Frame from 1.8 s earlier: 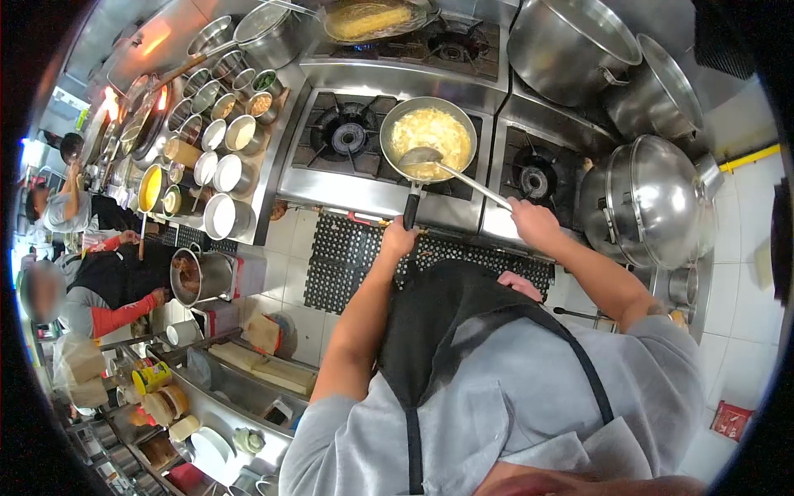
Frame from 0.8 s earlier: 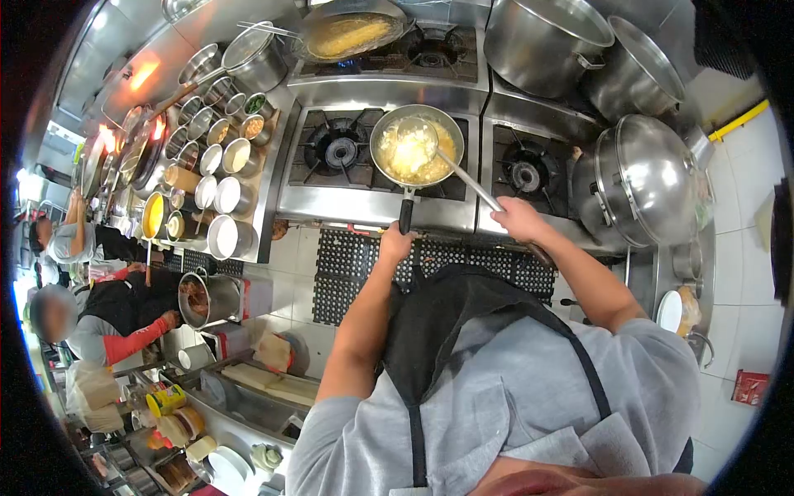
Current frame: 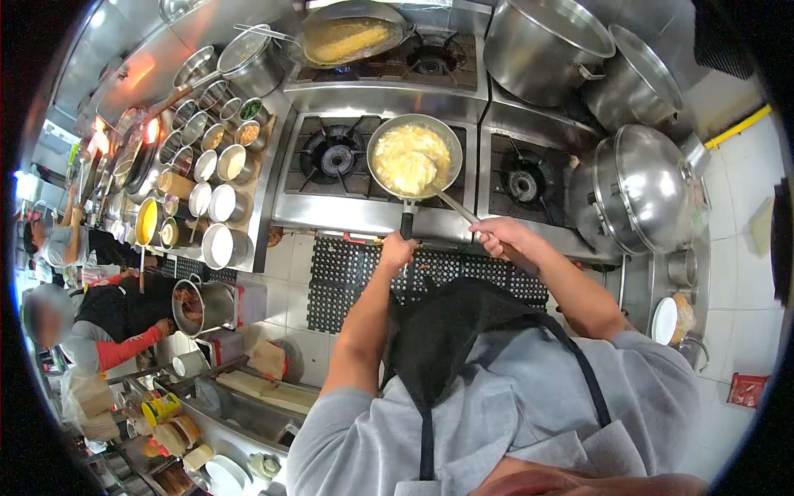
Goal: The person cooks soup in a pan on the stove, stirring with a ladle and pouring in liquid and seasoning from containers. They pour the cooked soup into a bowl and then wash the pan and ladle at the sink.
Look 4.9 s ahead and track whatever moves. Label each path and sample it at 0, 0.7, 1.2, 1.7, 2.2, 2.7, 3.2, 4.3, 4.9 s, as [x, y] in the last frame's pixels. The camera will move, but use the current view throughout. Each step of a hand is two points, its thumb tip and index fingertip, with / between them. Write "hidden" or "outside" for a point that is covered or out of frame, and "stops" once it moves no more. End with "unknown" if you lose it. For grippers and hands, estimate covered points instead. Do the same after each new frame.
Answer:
frying pan with black handle: [414, 157] [349, 206] [293, 321] [251, 381] [246, 416] [241, 422] [252, 417] [251, 423] [238, 447]
long-handled metal ladle: [452, 202] [405, 211] [339, 324] [285, 346] [260, 417] [255, 384] [265, 428] [254, 392] [235, 439]
left hand: [413, 243]/[411, 245] [396, 315]/[389, 318] [374, 384]/[371, 384] [339, 417]/[338, 417] [326, 436]/[327, 437] [322, 438]/[323, 440] [330, 432]/[331, 433] [330, 439]/[331, 441] [316, 456]/[318, 458]
right hand: [475, 227]/[483, 233] [468, 254]/[467, 242] [412, 326]/[409, 321] [337, 344]/[327, 333] [299, 408]/[297, 404] [292, 376]/[278, 368] [297, 418]/[296, 414] [291, 379]/[279, 373] [262, 424]/[258, 420]

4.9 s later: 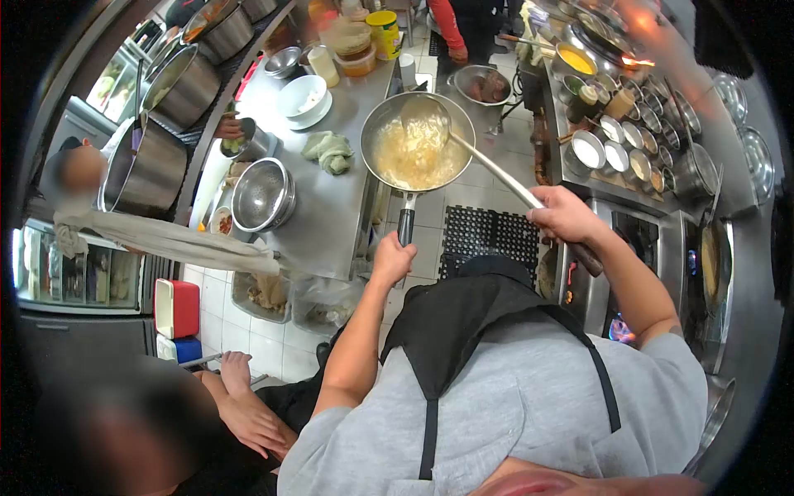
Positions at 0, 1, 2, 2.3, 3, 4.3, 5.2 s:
frying pan with black handle: [417, 143] [288, 72] [269, 76] [264, 82] [266, 74] [270, 61] [271, 82]
long-handled metal ladle: [485, 161] [369, 41] [330, 47] [329, 50] [329, 51] [334, 44] [332, 43]
left hand: [411, 246]/[405, 248] [336, 144]/[332, 150] [309, 121]/[311, 127] [303, 128]/[300, 137] [300, 123]/[290, 130] [299, 109]/[290, 117] [323, 149]/[316, 153]
right hand: [530, 216]/[523, 206] [422, 49]/[408, 40] [379, 52]/[373, 51] [377, 56]/[370, 56] [373, 59]/[364, 56] [381, 47]/[372, 47] [380, 40]/[370, 40]

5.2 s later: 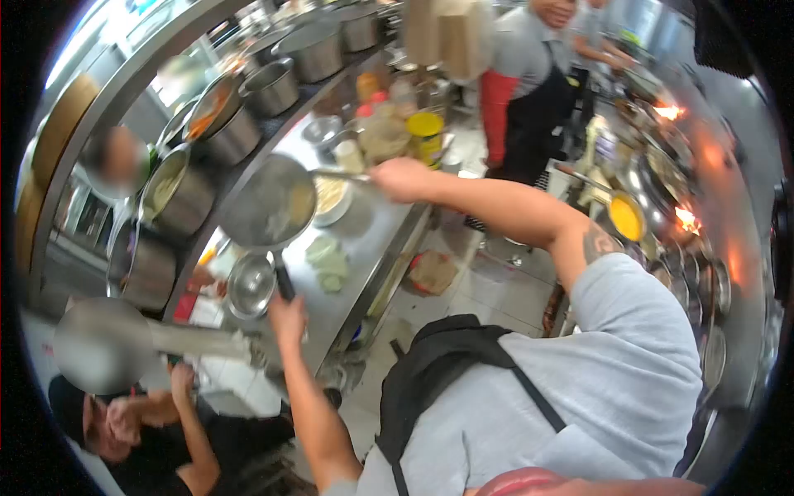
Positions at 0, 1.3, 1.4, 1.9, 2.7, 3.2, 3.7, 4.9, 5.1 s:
frying pan with black handle: [268, 205] [324, 393] [332, 397] [325, 441] [310, 460] outside outside outside outside
long-handled metal ladle: [337, 176] [399, 454] [398, 479] outside [322, 396] [341, 405] outside outside outside
left hand: [300, 298]/[294, 297] [330, 492]/[323, 485] [333, 491]/[325, 484] outside outside outside outside outside outside
right hand: [391, 186]/[383, 181] [444, 490]/[447, 477] outside outside [349, 410]/[351, 405] [371, 406]/[369, 407] outside outside outside

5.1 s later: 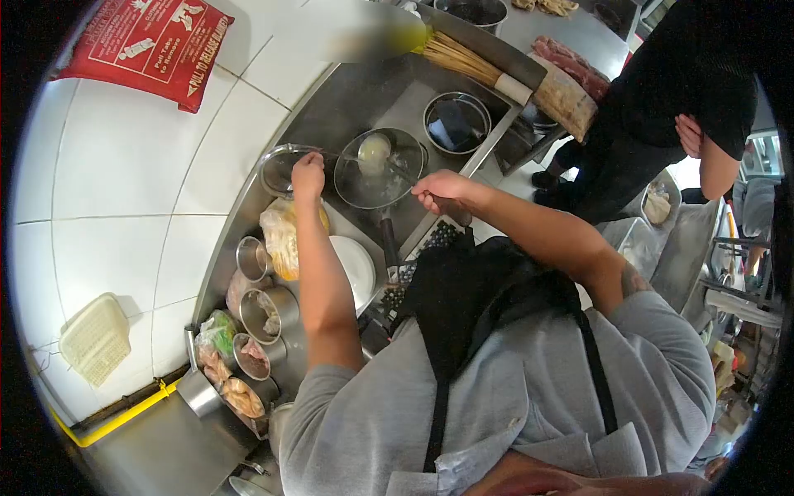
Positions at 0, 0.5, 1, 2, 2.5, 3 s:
long-handled metal ladle: [401, 172] [405, 162] [415, 184] [391, 197] [400, 194] [408, 185]
left hand: [319, 157]/[318, 153] [330, 152]/[330, 150] [358, 143]/[357, 140] [362, 139]/[361, 143] [352, 132]/[361, 139] [345, 139]/[352, 140]
right hand: [413, 190]/[423, 195] [454, 183]/[450, 174] [437, 214]/[438, 209] [431, 216]/[434, 211] [448, 214]/[451, 208] [455, 217]/[454, 211]

